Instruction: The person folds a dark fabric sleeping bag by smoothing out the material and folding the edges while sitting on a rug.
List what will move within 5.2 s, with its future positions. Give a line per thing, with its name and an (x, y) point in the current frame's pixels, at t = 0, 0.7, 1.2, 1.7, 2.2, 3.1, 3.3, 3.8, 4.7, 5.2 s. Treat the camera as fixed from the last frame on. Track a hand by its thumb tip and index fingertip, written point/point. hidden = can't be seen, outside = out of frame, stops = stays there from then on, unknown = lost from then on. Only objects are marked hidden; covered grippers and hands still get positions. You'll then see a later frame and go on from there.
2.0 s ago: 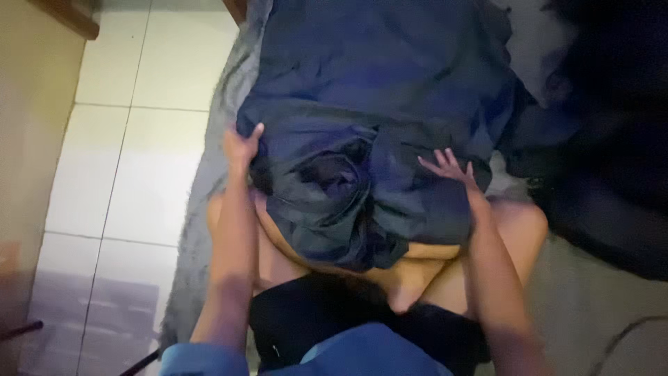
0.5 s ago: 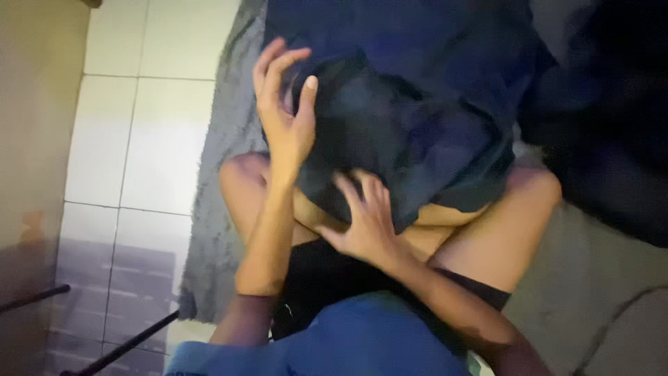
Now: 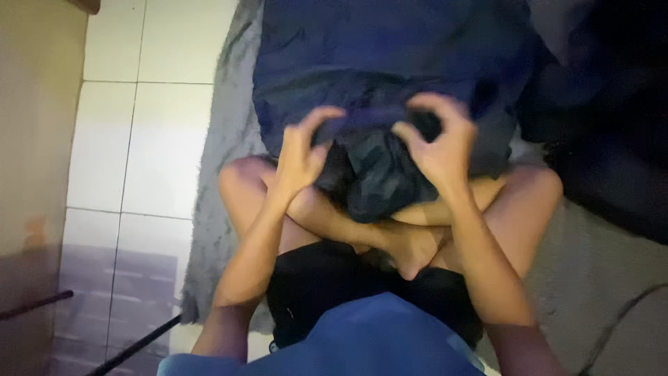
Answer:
dark navy sleeping bag: (386, 78) (396, 89) (385, 93) (387, 145) (386, 143) (388, 110) (392, 114) (397, 115) (384, 94) (384, 87)
left hand: (327, 148)/(343, 116) (285, 99)/(271, 63) (314, 196)/(360, 143) (320, 124)/(340, 119) (298, 165)/(287, 183) (323, 73)/(317, 47) (326, 65)/(322, 59) outside (343, 15)/outside (371, 53)/(353, 15)
right hand: (402, 133)/(410, 112) (490, 156)/(484, 120) (445, 175)/(433, 144) (443, 139)/(431, 114) (481, 197)/(472, 195) (447, 73)/(460, 39) (450, 70)/(461, 54) outside (427, 3)/outside (405, 48)/(423, 15)

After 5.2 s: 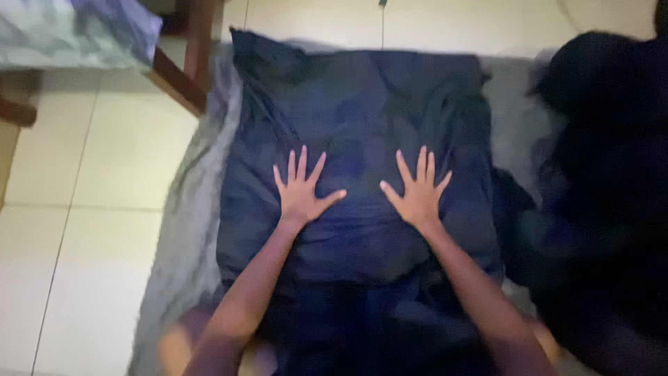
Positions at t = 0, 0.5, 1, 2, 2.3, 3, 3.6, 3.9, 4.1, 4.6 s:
dark navy sleeping bag: (360, 225) (364, 261) (362, 299) (372, 311) (369, 327) (375, 333) outside outside outside outside
left hand: (345, 191)/(324, 151) (347, 258)/(347, 230) (325, 332)/(332, 309) (242, 363)/(239, 350) outside outside unknown
right hand: (381, 184)/(397, 152) (367, 259)/(367, 234) (389, 337)/(383, 315) outside outside outside outside outside outside outside/(581, 371)

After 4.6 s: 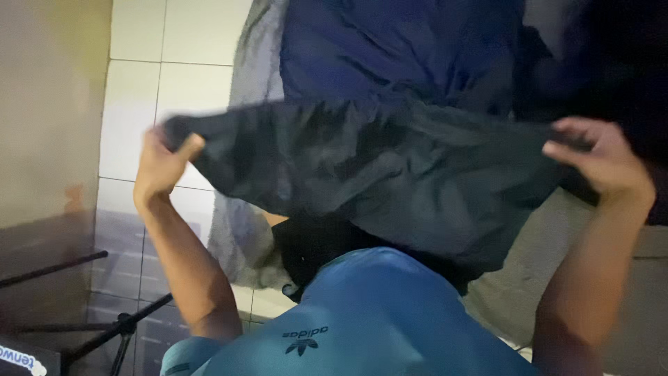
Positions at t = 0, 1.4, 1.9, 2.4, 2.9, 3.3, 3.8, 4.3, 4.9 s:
dark navy sleeping bag: (397, 115) (408, 38) (406, 43) (399, 43) (406, 42) (409, 27) (404, 38) (410, 34) (412, 37)
left hand: (200, 135)/(197, 138) (297, 64)/(291, 71) (322, 92)/(310, 86) (260, 66)/(259, 88) (297, 79)/(307, 101) (287, 81)/(286, 79) (283, 109)/(281, 114) (288, 127)/(276, 126) (294, 126)/(282, 123)
right hand: (544, 155)/(549, 134) (485, 71)/(504, 73) (485, 93)/(498, 102) (513, 73)/(521, 76) (473, 106)/(484, 93) (516, 66)/(539, 69) (455, 127)/(485, 84) (497, 144)/(493, 128) (414, 119)/(419, 97)

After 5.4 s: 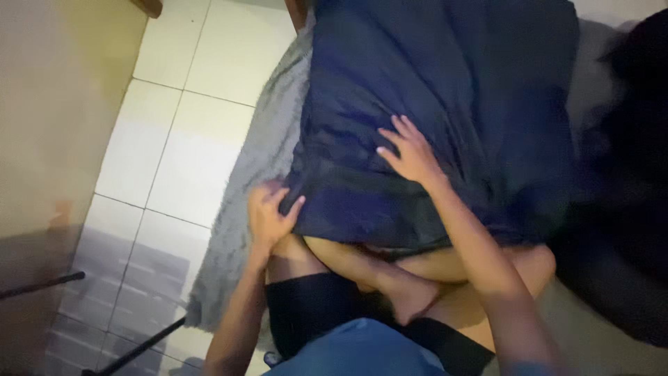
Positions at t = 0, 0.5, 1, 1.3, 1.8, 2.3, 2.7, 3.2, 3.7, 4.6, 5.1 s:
dark navy sleeping bag: (438, 120) (441, 116) (435, 117) (428, 133) (422, 144) (429, 158) (428, 212) (416, 190) (413, 180) (420, 166) (413, 156)
left hand: (304, 199)/(290, 192) (297, 198)/(292, 201) (277, 190)/(277, 195) (254, 182)/(245, 178) (237, 173)/(243, 170) (246, 214)/(255, 225) (254, 215)/(248, 228) (309, 147)/(292, 118) (350, 66)/(358, 40) (338, 45)/(325, 41) (331, 59)/(336, 58)
right hand: (382, 152)/(382, 132) (354, 110)/(350, 87) (410, 144)/(425, 124) (504, 210)/(528, 205) (533, 178)/(542, 194) (520, 256)/(537, 244) (529, 270)/(558, 242) (463, 191)/(468, 177) (516, 104)/(521, 92) (520, 69)/(523, 71) (513, 59)/(517, 56)

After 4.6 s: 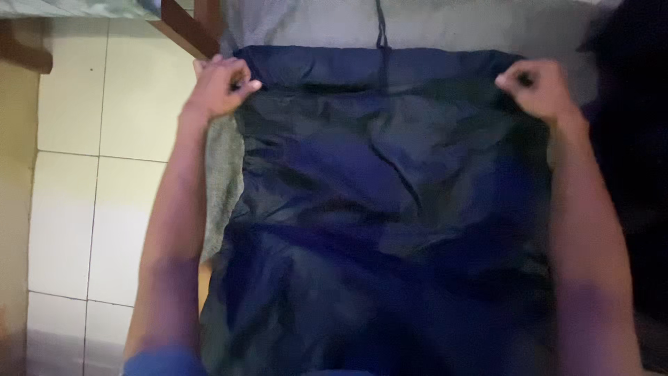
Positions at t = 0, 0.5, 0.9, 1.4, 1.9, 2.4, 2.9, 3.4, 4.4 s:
dark navy sleeping bag: (391, 219) (382, 206) (385, 204) (387, 213) (387, 213) (381, 214) (387, 219) (393, 230) (392, 225)
left hand: (266, 93)/(250, 88) (264, 106)/(271, 103) (263, 86)/(246, 79) (267, 49)/(257, 63) (274, 55)/(263, 58) (282, 62)/(273, 60) (269, 57)/(254, 32) (303, 163)/(286, 130) (307, 202)/(280, 168)
right hand: (497, 83)/(501, 82) (486, 67)/(491, 63) (492, 77)/(484, 71) (501, 59)/(500, 62) (495, 57)/(502, 63) (497, 56)/(505, 59) (528, 66)/(576, 33) (445, 163)/(468, 124) (461, 192)/(482, 157)

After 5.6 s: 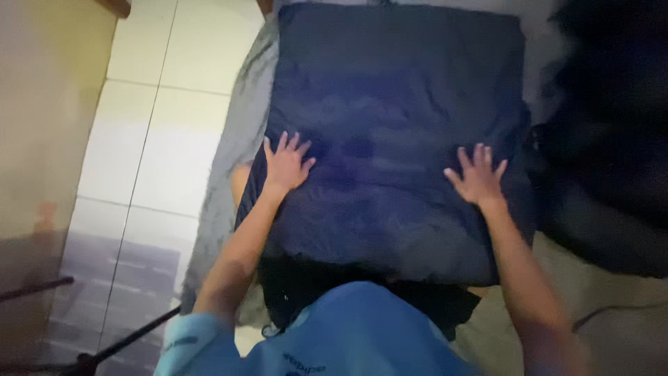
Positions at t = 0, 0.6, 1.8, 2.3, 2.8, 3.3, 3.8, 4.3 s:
dark navy sleeping bag: (391, 146) (391, 153) (403, 153) (398, 160) (397, 159) (396, 141) (394, 147) (392, 141)
left hand: (315, 161)/(307, 145) (317, 182)/(309, 169) (306, 205)/(296, 179) (310, 223)/(307, 197) (262, 274)/(269, 238) (250, 258)/(247, 251) (236, 238)/(244, 246) (247, 262)/(245, 239)
right hand: (446, 172)/(458, 150) (419, 201)/(422, 181) (410, 230)/(420, 204) (431, 236)/(444, 213) (475, 292)/(478, 245) (516, 265)/(520, 255) (471, 279)/(469, 243) (470, 272)/(466, 235)

